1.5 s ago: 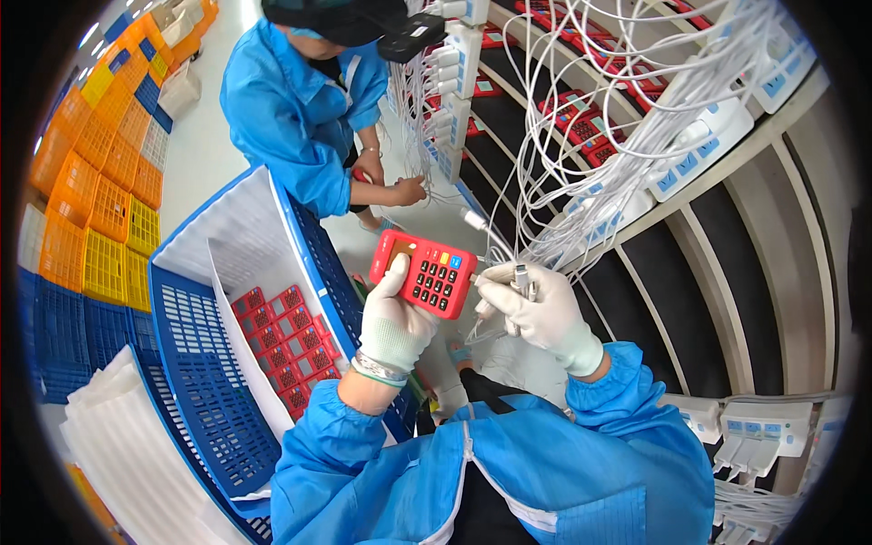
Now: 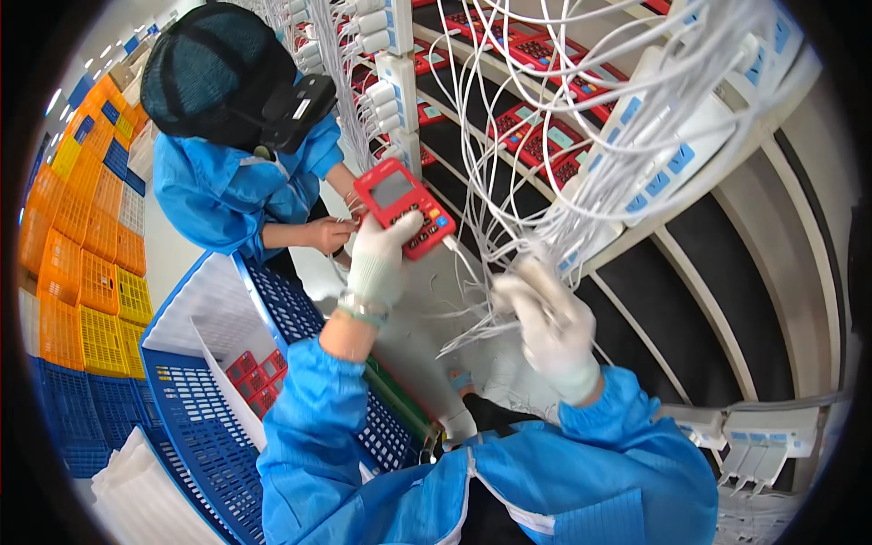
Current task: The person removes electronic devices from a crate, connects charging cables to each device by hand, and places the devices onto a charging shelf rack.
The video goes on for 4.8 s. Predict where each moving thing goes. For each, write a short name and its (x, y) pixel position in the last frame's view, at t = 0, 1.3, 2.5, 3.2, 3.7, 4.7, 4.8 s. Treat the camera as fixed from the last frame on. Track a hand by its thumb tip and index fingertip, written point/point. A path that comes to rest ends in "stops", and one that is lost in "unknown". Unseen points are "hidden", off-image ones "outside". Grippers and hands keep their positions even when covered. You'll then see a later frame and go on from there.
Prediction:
red payment terminal: (405, 207) hidden hidden (494, 108) stops
red payment terminal: (308, 415) (308, 415) (263, 456) (367, 342) (407, 254) (423, 82) (420, 77)
bunch of white charging cables: (515, 279) (488, 335) (454, 354) (450, 334) (474, 287) (502, 346) (496, 348)
left hand: (414, 214)/(410, 197) (330, 436)/(333, 444) (273, 467)/(272, 433) (358, 342)/(369, 323) (408, 250)/(412, 238) (423, 67)/(418, 53) (412, 76)/(400, 59)
right hand: (513, 295)/(515, 256) (488, 331)/(484, 318) (443, 371)/(440, 358) (432, 353)/(439, 359) (466, 296)/(466, 282) (525, 351)/(504, 337) (521, 351)/(499, 337)

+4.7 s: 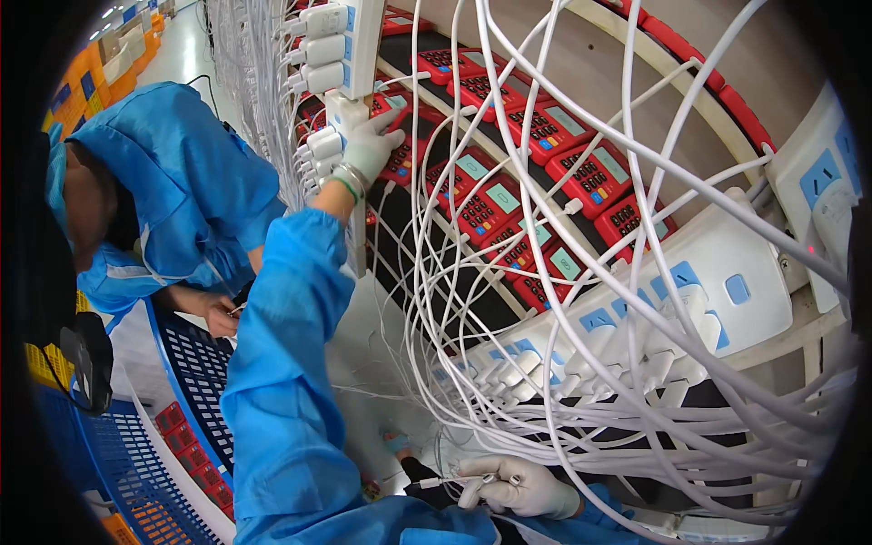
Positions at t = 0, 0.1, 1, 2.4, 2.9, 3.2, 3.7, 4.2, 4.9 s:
red payment terminal: (398, 153) (396, 148) (445, 143) hidden hidden hidden hidden hidden (430, 153)
red payment terminal: hidden hidden hidden (269, 489) (216, 532) (306, 492) (333, 500) (356, 397) hidden
bunch of white charging cables: (461, 481) (455, 486) (460, 486) (377, 519) (348, 506) (355, 518) (393, 519) (450, 453) (450, 495)
left hand: (402, 136)/(400, 115) (387, 146)/(378, 121) (431, 143)/(440, 130) (256, 485)/(264, 484) (224, 542)/(213, 516) (290, 488)/(305, 473) (322, 499)/(328, 483) (362, 395)/(356, 381) (446, 264)/(442, 242)
right hand: (485, 489)/(461, 470) (481, 493)/(458, 473) (486, 489)/(466, 477) (377, 519)/(380, 521) (350, 518)/(354, 509) (357, 531)/(356, 521) (397, 530)/(402, 526) (457, 466)/(451, 441) (449, 498)/(435, 492)

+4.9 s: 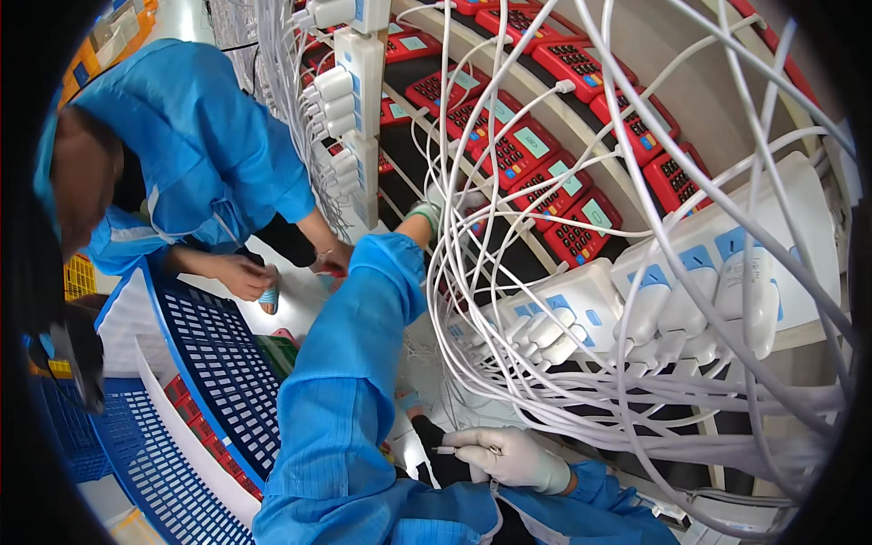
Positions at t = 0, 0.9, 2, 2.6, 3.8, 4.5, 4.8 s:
red payment terminal: hidden hidden (289, 503) (241, 487) (372, 512) (421, 437) (444, 372)
bunch of white charging cables: (461, 450) (403, 479) (389, 490) (370, 494) (443, 527) (468, 477) (479, 430)
white foam sheet: (191, 443) (191, 443) (207, 447) (184, 465) stops
left hand: (459, 203)/(456, 180) (247, 429)/(249, 423) (302, 492)/(300, 491) (245, 483)/(239, 480) (363, 515)/(380, 491) (433, 436)/(429, 422) (450, 369)/(443, 358)
right hand: (460, 453)/(445, 446) (398, 477)/(396, 471) (381, 481)/(385, 476) (366, 500)/(363, 490) (445, 538)/(438, 529) (467, 481)/(458, 476) (477, 441)/(467, 429)

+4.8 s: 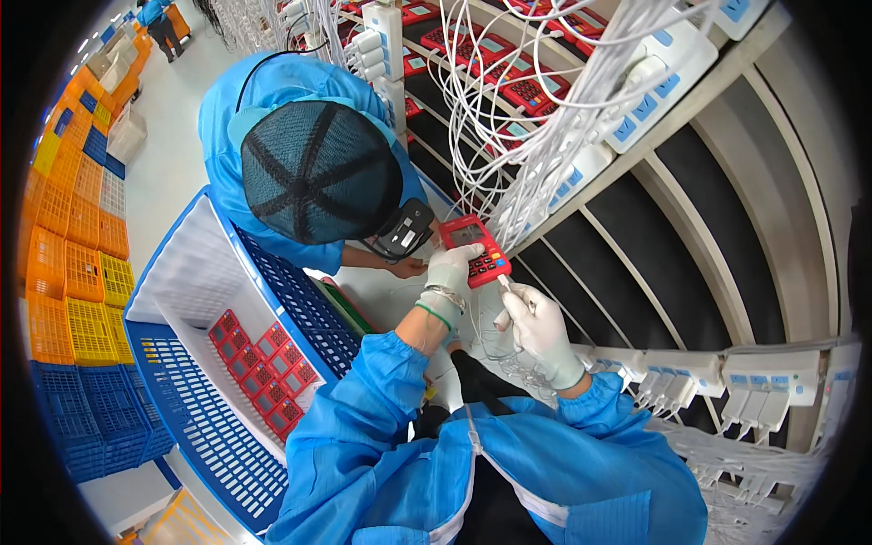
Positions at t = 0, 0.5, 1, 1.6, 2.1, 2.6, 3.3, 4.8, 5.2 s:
red payment terminal: (474, 251) (442, 168) (476, 121) hidden hidden hidden hidden hidden hidden
red payment terminal: (299, 431) (299, 431) (299, 431) (299, 431) (303, 422) (307, 415) (250, 400) (402, 195) (439, 111)
bunch of white charging cables: (510, 289) (521, 314) (541, 292) (482, 269) (404, 340) (426, 339) (419, 315) (445, 234) hidden
left hand: (478, 244)/(472, 239) (446, 173)/(418, 164) (472, 117)/(468, 106) (410, 189)/(398, 180) (310, 393)/(308, 390) (312, 418)/(314, 416) (268, 409)/(260, 383) (420, 198)/(407, 193) (444, 118)/(424, 106)
right hand: (508, 296)/(499, 293) (537, 318)/(523, 305) (555, 312)/(534, 278) (500, 275)/(481, 265) (409, 334)/(407, 327) (426, 332)/(430, 324) (423, 322)/(420, 320) (460, 263)/(475, 226) (482, 337)/(478, 333)

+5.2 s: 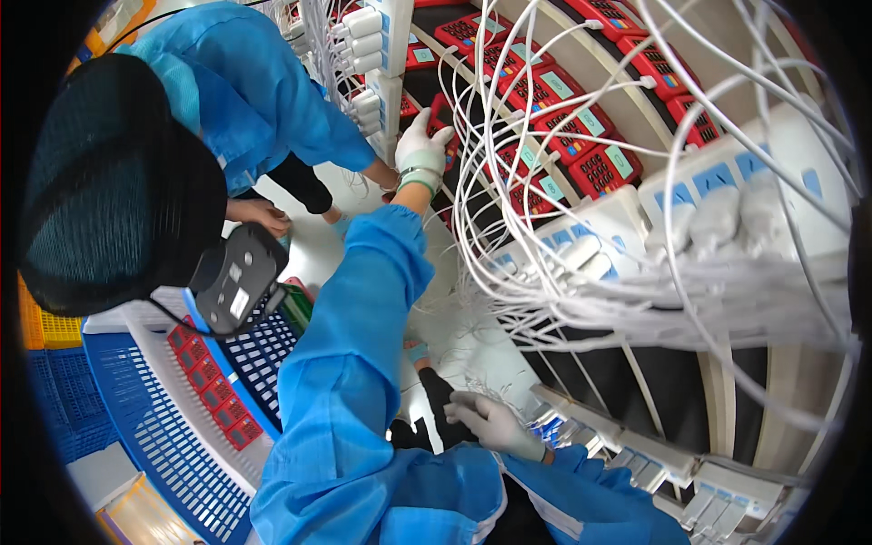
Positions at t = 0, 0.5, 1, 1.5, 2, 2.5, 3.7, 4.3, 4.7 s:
bunch of white charging cables: hidden hidden (470, 400) (470, 400) (470, 400) (474, 392) (428, 411) outside (559, 444)
left hand: (445, 132)/(422, 112) (486, 136)/(486, 125) (393, 328)/(393, 323) (418, 350)/(414, 341) (458, 314)/(467, 288) (419, 344)/(429, 349) (448, 509)/(460, 500) (267, 397)/(256, 377) (256, 390)/(265, 386)
right hand: (458, 410)/(452, 398) (487, 381)/(483, 371) (468, 324)/(464, 315) (446, 318)/(448, 311) (499, 324)/(517, 300) (466, 343)/(462, 342) outside unknown

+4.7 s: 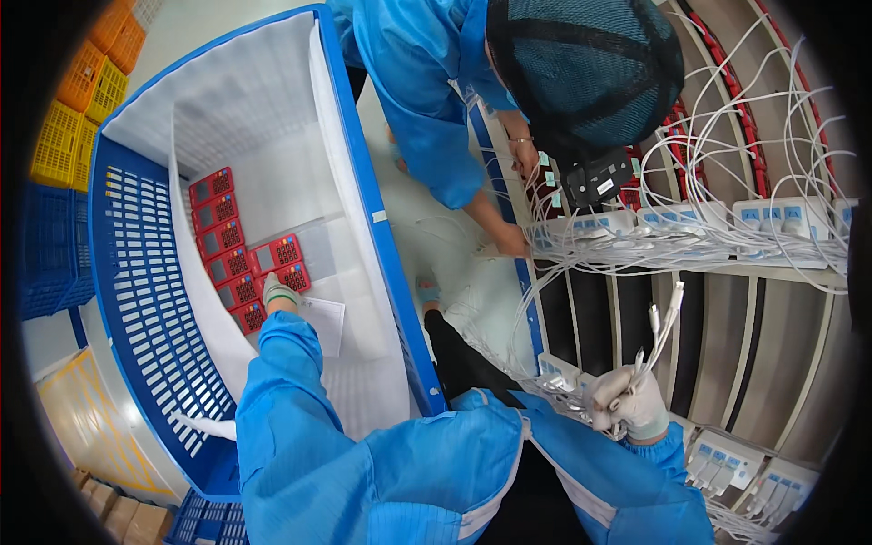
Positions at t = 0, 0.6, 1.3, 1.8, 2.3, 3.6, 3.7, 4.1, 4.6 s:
red payment terminal: (285, 282) (271, 287) (492, 303) (543, 248) (585, 89) hidden hidden hidden hidden
red payment terminal: (251, 317) (251, 317) (251, 317) (251, 317) hidden hidden hidden (261, 305) (271, 342)
bunch of white charging cables: (643, 365) (621, 320) (576, 305) (571, 269) (531, 330) (565, 294) (564, 296) (563, 306) (552, 284)
left hand: (271, 279)/(278, 277) (261, 283)/(258, 280) (476, 284)/(482, 267) (539, 243)/(527, 215) (565, 99)/(560, 70) (284, 299)/(287, 291) (273, 299)/(273, 293) (264, 299)/(261, 299) (281, 326)/(269, 307)
right hand: (611, 407)/(599, 409) (589, 337)/(581, 342) (580, 344)/(574, 368) (577, 297)/(558, 281) (585, 358)/(563, 334) (547, 312)/(538, 305) (537, 321)/(530, 314) (533, 324)/(529, 321) (537, 320)/(526, 311)

